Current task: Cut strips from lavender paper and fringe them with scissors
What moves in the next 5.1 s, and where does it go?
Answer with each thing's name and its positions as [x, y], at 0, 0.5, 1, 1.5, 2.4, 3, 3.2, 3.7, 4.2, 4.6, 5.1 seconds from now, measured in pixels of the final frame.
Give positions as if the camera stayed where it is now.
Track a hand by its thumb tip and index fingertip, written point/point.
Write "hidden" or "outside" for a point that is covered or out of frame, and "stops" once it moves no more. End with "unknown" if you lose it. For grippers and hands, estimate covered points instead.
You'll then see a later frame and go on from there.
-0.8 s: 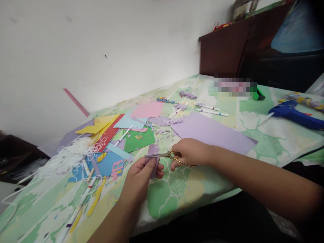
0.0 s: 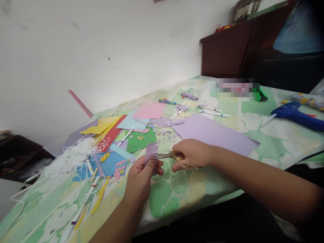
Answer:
left hand: [155, 159]/[159, 162] [160, 158]/[162, 162] [160, 160]/[161, 163] [158, 160]/[160, 165] [159, 160]/[162, 163] [160, 160]/[163, 165] [161, 160]/[164, 165] [156, 159]/[161, 164] [158, 160]/[163, 168] stops

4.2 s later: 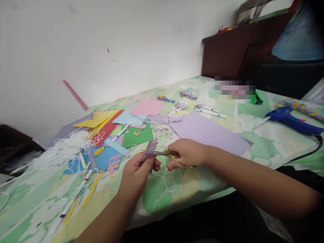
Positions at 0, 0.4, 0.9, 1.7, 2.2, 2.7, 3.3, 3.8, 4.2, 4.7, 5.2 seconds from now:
left hand: [154, 155]/[158, 163] [154, 155]/[157, 163] [155, 155]/[158, 162] [154, 156]/[157, 162] [154, 156]/[156, 160] [154, 155]/[157, 160] [156, 157]/[158, 162] [155, 157]/[158, 162] [154, 154]/[158, 161] [156, 157]/[159, 166] [155, 158]/[159, 170]

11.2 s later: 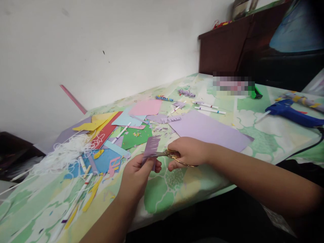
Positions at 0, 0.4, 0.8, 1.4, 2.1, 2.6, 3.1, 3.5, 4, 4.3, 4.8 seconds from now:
left hand: [154, 156]/[158, 163] [153, 157]/[159, 166] [155, 157]/[159, 167] [150, 155]/[155, 165] [155, 156]/[157, 169] [154, 156]/[157, 164] [153, 154]/[155, 159] [156, 155]/[157, 159] [155, 156]/[158, 161] [153, 156]/[157, 161] [155, 155]/[161, 163]

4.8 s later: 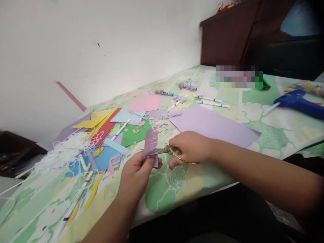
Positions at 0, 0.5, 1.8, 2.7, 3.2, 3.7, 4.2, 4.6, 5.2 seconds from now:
fringed lavender paper strip: [151, 146] [149, 145] [151, 146] [150, 147] [148, 144] [150, 144] [145, 141] [145, 140] [149, 140]
left hand: [155, 153]/[161, 161] [155, 154]/[159, 165] [155, 154]/[158, 165] [155, 154]/[158, 163] [155, 154]/[157, 162] [154, 155]/[157, 159] [150, 152]/[151, 154] [150, 151]/[145, 154] [154, 153]/[146, 154]

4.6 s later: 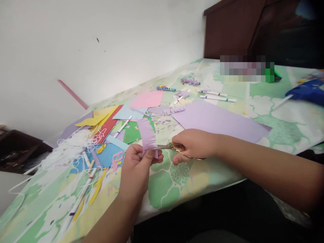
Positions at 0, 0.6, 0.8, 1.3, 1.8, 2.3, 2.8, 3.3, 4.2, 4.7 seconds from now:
left hand: [153, 147]/[148, 151] [157, 149]/[149, 151] [157, 150]/[144, 153] [156, 151]/[145, 151] [151, 150]/[155, 154] [154, 149]/[157, 152] [155, 150]/[159, 156] stops

